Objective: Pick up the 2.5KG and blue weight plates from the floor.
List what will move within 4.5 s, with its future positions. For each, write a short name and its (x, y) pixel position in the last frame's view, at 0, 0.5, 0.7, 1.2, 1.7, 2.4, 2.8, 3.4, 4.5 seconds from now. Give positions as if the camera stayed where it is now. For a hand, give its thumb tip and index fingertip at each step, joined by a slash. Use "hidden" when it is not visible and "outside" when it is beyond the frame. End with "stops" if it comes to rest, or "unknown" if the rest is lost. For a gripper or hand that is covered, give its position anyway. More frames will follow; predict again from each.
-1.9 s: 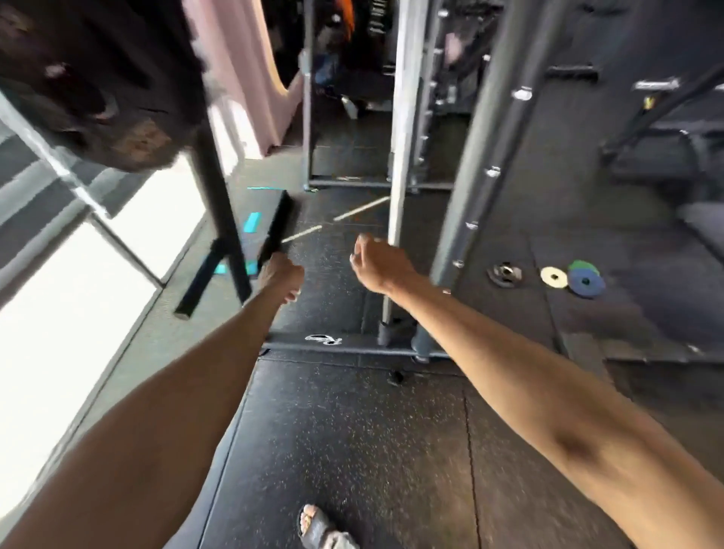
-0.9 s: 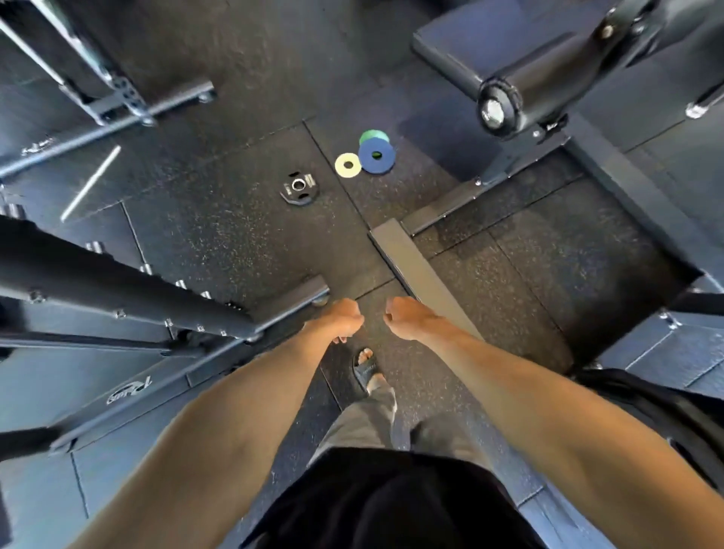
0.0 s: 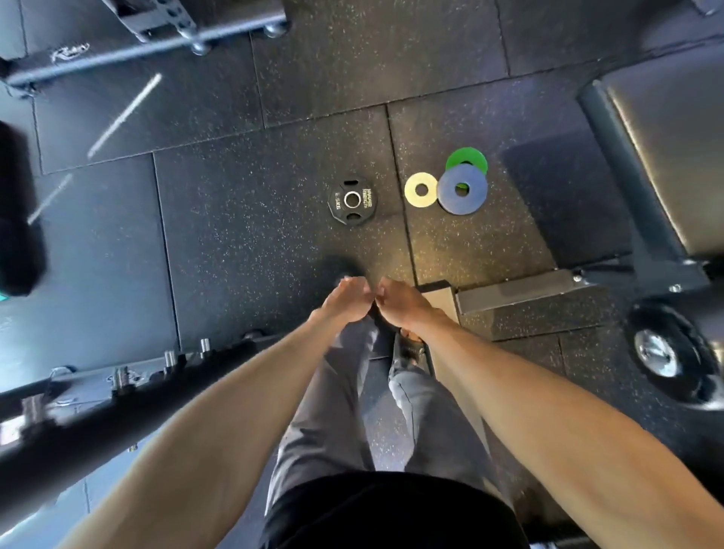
black 2.5KG weight plate: (352, 200) (352, 200) (352, 200) (351, 201) (357, 200) (399, 169) (401, 175) (391, 171) (333, 316)
blue Rogue weight plate: (462, 189) (462, 189) (462, 189) (462, 189) (462, 189) (462, 187) (461, 188) (410, 190) (407, 328)
left hand: (365, 286)/(366, 292) (339, 220)/(343, 231) (340, 211)/(344, 218) (351, 216)/(348, 224) (345, 215)/(336, 219) (418, 177)/(407, 168) (415, 189)/(413, 174) (380, 172)/(378, 160) (334, 333)/(319, 323)
right hand: (380, 290)/(380, 295) (361, 213)/(362, 219) (361, 199)/(361, 205) (359, 184)/(360, 173) (371, 182)/(373, 179) (443, 207)/(459, 188) (441, 208)/(457, 190) (405, 189)/(408, 196) (402, 338)/(410, 334)

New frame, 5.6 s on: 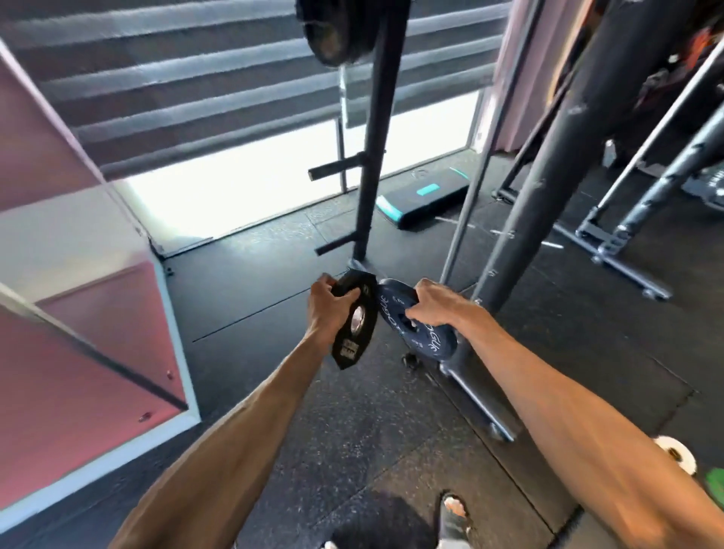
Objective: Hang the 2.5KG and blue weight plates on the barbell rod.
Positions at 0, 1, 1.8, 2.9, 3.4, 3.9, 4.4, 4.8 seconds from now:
black 2.5KG weight plate: (355, 319) (257, 126) (269, 21) (315, 18) (323, 20) (318, 14) (320, 21) (320, 21)
blue Rogue weight plate: (415, 320) (298, 145) (275, 45) (300, 50) (296, 68) (288, 89) (280, 126) (289, 153)
left hand: (354, 286)/(338, 287) (236, 93)/(230, 102) outside outside outside outside (290, 121)/(297, 121) (285, 154)/(296, 152)
right hand: (409, 313)/(411, 309) (290, 112)/(291, 123) outside/(288, 11) (312, 4)/(328, 34) (317, 14)/(324, 67) (302, 64)/(307, 90) (282, 113)/(286, 118) (294, 147)/(299, 151)

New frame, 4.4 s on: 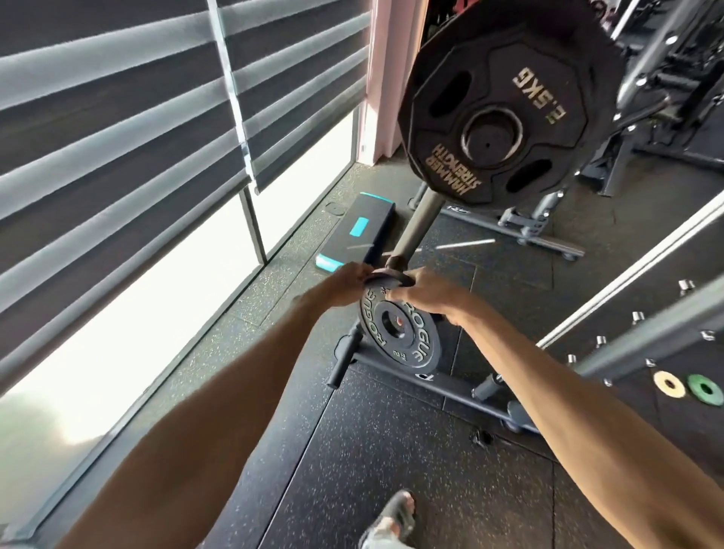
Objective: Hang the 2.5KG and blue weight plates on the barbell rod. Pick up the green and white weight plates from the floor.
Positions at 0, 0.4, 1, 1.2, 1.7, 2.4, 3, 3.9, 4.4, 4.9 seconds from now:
blue Rogue weight plate: (397, 324) (370, 334) (361, 320) (360, 311) (387, 267) (386, 264) hidden hidden hidden hidden
left hand: (369, 291)/(374, 283) (343, 329)/(348, 313) (344, 316)/(354, 304) (343, 311)/(354, 303) (370, 257)/(378, 257) (424, 299)/(431, 298) outside outside outside outside
right hand: (387, 299)/(388, 300) (369, 319)/(369, 317) (373, 318)/(377, 308) (373, 314)/(381, 306) (410, 274)/(411, 278) (440, 318)/(446, 324) outside outside outside outside

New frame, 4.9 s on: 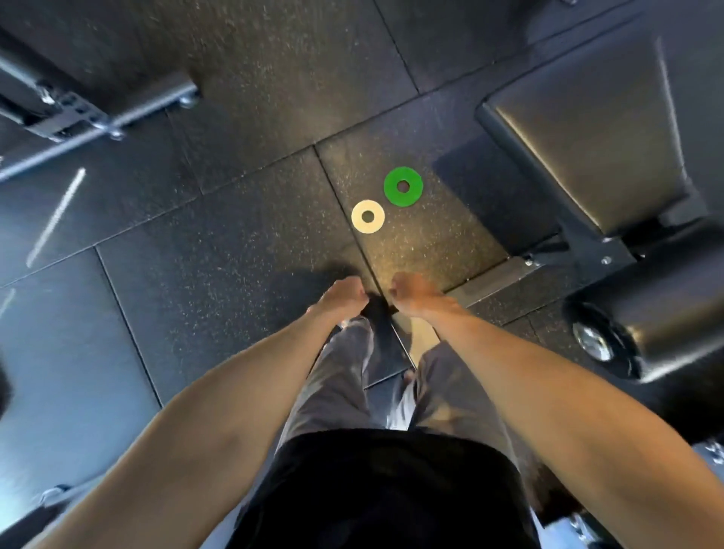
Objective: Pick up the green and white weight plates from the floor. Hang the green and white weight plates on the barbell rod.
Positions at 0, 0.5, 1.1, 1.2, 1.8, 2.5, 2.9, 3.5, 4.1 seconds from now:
green weight plate: (403, 186) (403, 186) (403, 186) (402, 185) (401, 188) (358, 164) (301, 142) (183, 381) outside
small white weight plate: (368, 216) (368, 216) (368, 216) (367, 215) (366, 214) (340, 179) (275, 160) (173, 417) outside
left hand: (359, 295)/(358, 300) (367, 194)/(368, 197) (378, 229)/(369, 218) (380, 234)/(370, 220) (369, 231)/(368, 219) (329, 184)/(328, 184) (265, 167)/(264, 172) (179, 426)/(186, 435) outside
right hand: (392, 290)/(394, 296) (390, 185)/(391, 190) (399, 206)/(403, 190) (397, 212)/(404, 192) (395, 205)/(400, 191) (371, 163)/(369, 155) (311, 130)/(310, 120) (180, 374)/(166, 368) outside

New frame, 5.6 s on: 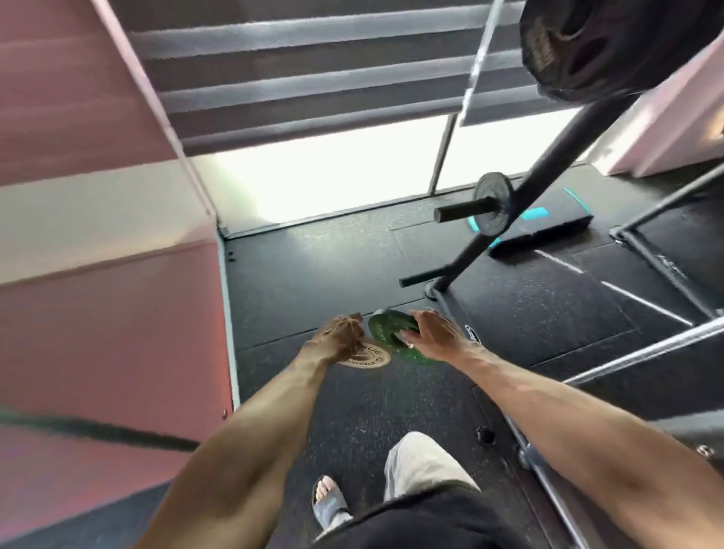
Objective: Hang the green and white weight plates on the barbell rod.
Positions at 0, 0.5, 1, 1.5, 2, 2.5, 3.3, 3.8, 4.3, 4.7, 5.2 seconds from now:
green weight plate: (402, 336) (419, 261) (433, 201) (439, 199) (473, 189) (473, 184) (473, 184) (473, 184) (473, 184) (486, 182) (498, 182)
small white weight plate: hidden hidden (410, 200) (423, 197) (439, 193) (426, 212) (432, 210) (448, 205) (456, 202) (481, 194) (492, 193)

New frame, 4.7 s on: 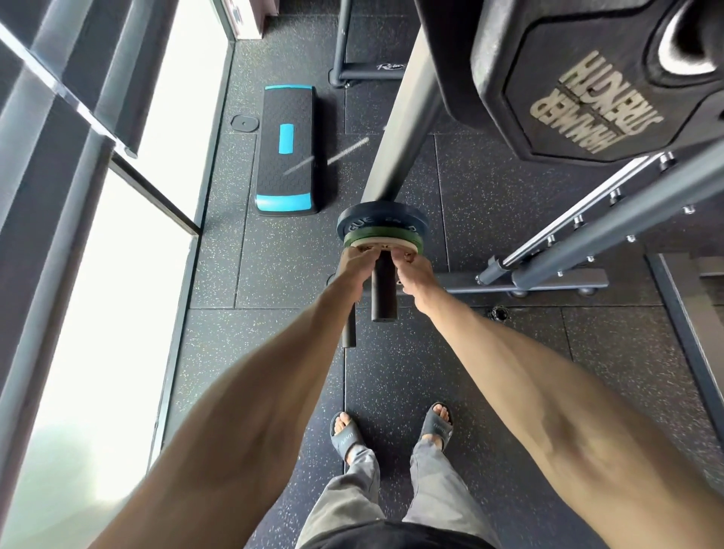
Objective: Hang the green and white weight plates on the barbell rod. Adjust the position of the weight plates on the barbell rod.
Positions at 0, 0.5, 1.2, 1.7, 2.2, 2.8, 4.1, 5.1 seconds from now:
black 2.5KG weight plate: (622, 70) (622, 70) (622, 70) (622, 70) outside outside outside outside
green weight plate: (384, 235) (382, 216) stops
small white weight plate: (384, 246) (382, 227) (388, 241) stops
left hand: (380, 245)/(374, 250) (375, 226)/(376, 239) (385, 159)/(378, 148) unknown
right hand: (392, 244)/(389, 260) (393, 228)/(398, 240) (424, 223)/(444, 206) unknown

